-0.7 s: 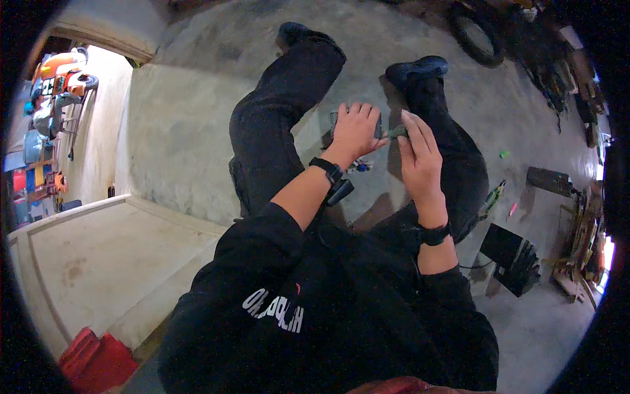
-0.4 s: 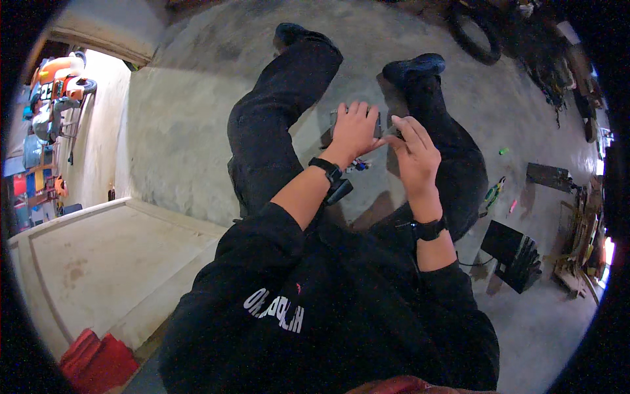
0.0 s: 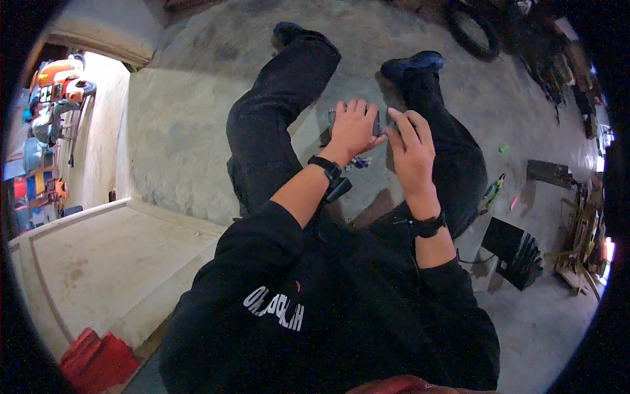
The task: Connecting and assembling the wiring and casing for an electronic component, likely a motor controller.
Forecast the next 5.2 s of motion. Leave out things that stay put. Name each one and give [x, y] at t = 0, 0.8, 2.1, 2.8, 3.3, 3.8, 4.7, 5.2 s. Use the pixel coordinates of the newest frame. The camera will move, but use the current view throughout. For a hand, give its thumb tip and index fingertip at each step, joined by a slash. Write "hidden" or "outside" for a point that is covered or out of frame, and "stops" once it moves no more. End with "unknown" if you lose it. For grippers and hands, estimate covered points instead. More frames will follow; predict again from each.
green-handled screwdriver: [392, 128] [398, 130] [392, 126] [386, 129] [392, 127] [384, 127] [397, 128] [435, 126]
right hand: [395, 133]/[394, 111] [394, 129]/[400, 111] [391, 129]/[394, 112] [381, 137]/[382, 117] [390, 133]/[393, 109] [383, 134]/[382, 112] [395, 133]/[402, 109] [450, 122]/[464, 121]

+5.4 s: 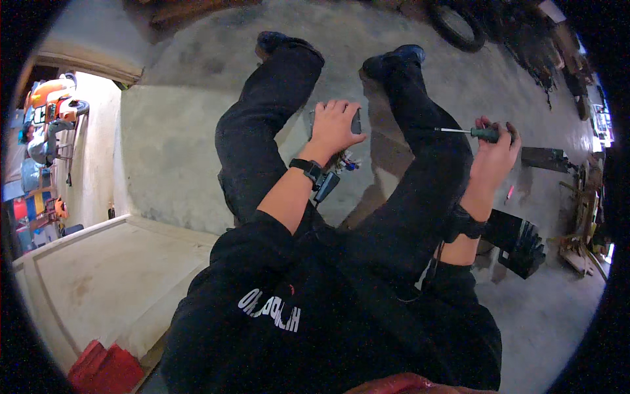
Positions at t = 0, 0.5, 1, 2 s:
green-handled screwdriver: [474, 132] hidden hidden [389, 154]
right hand: [503, 124]/[502, 119] [380, 136]/[378, 143] [388, 147]/[384, 151] [381, 119]/[379, 118]

